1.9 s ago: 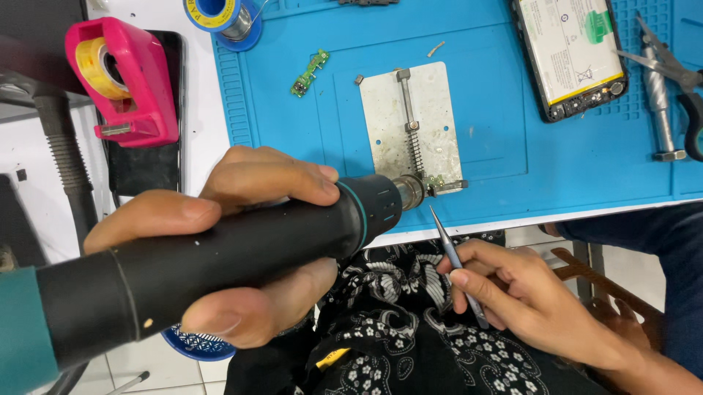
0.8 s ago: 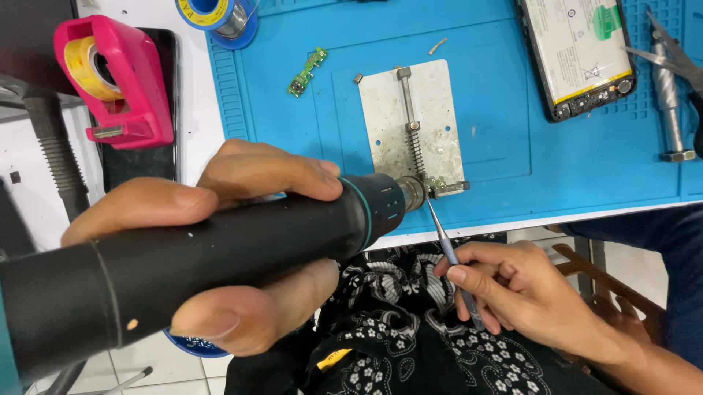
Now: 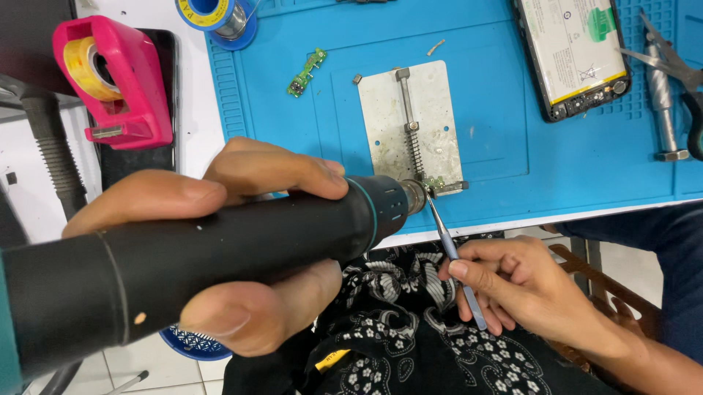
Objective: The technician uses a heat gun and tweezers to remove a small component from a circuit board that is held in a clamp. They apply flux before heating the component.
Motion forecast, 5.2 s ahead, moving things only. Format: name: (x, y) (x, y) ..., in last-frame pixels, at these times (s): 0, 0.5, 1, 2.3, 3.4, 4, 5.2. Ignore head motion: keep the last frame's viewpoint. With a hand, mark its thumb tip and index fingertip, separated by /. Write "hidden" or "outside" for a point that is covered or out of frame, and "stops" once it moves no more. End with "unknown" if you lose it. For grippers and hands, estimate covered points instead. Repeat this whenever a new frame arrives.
black and teal heat gun: (192, 266) (196, 224) (199, 203) (184, 189) (167, 164) (175, 167) (172, 170)
left hand: (205, 309)/(189, 200) (232, 154)/(345, 173) (240, 128)/(345, 161) (252, 176)/(308, 154) (168, 183)/(219, 115) (190, 185)/(240, 124) (187, 186)/(205, 113)

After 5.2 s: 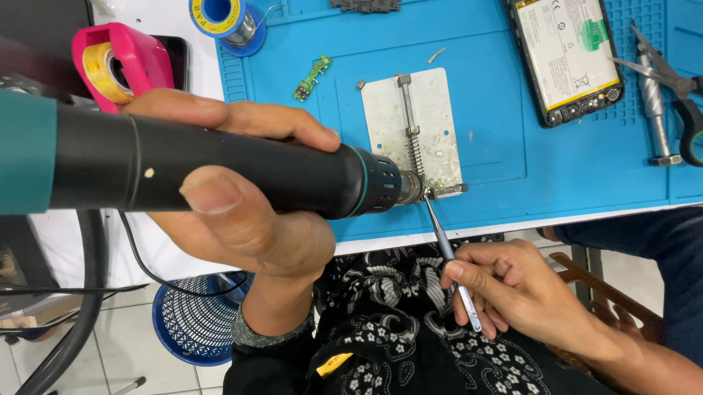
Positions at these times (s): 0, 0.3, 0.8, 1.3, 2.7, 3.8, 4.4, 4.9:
left hand: (217, 177)/(223, 117) (216, 176)/(231, 120) (212, 184)/(225, 122) (209, 183)/(228, 123) (208, 178)/(225, 120) (203, 180)/(229, 124) (200, 182)/(222, 121) (201, 186)/(219, 121)

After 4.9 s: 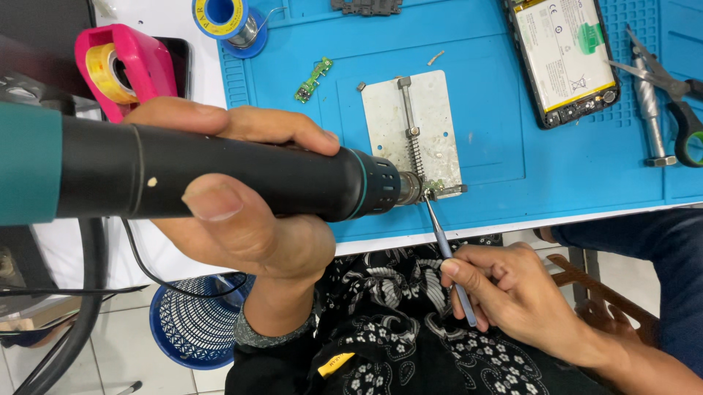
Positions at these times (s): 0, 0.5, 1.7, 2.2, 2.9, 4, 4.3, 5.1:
black and teal heat gun: (197, 172) (193, 177) (184, 195) (186, 193) stops
blue-grey metal tweezers: (449, 260) (488, 298) (476, 238) (472, 235) (469, 234) (468, 234) stops
left hand: (218, 187)/(228, 124) (213, 189)/(219, 125) (198, 220)/(210, 140) (198, 213)/(208, 140) (191, 214)/(207, 137) (194, 211)/(207, 136) (193, 212)/(206, 138) (198, 209)/(210, 138)
right hand: (446, 272)/(451, 306) (476, 305)/(492, 340) (481, 258)/(493, 243) (475, 253)/(485, 237) (470, 250)/(480, 233) (470, 248)/(479, 234) (470, 249)/(478, 232) (465, 250)/(474, 238)

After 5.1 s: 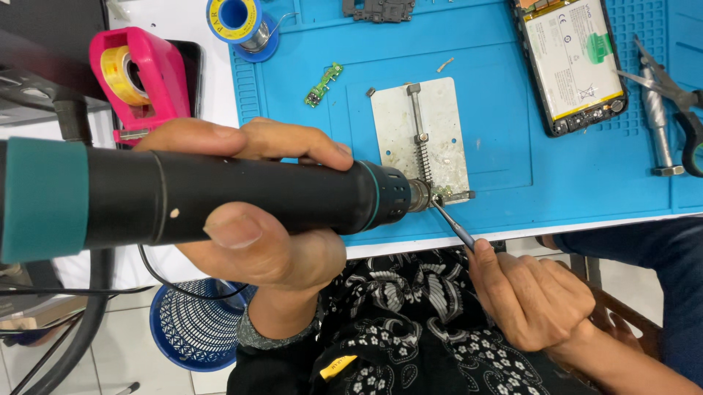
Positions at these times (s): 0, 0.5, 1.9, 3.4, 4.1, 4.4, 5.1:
black and teal heat gun: (209, 197) (210, 197) (209, 198) (208, 199) (205, 200) (205, 202) (187, 270)
blue-grey metal tweezers: (470, 242) (468, 243) (468, 244) (468, 244) (469, 244) (469, 245) (503, 249)
small silver component: (436, 200) (436, 200) (436, 200) (436, 200) (436, 200) (436, 200) (465, 206)
left hand: (229, 220)/(229, 146) (233, 225)/(232, 146) (234, 226)/(234, 148) (233, 229)/(232, 145) (233, 231)/(230, 149) (232, 233)/(229, 148) (238, 305)/(171, 210)
right hand: (472, 257)/(482, 245) (469, 256)/(482, 247) (469, 257)/(481, 247) (469, 257)/(481, 247) (468, 257)/(481, 248) (470, 258)/(481, 247) (508, 269)/(525, 260)

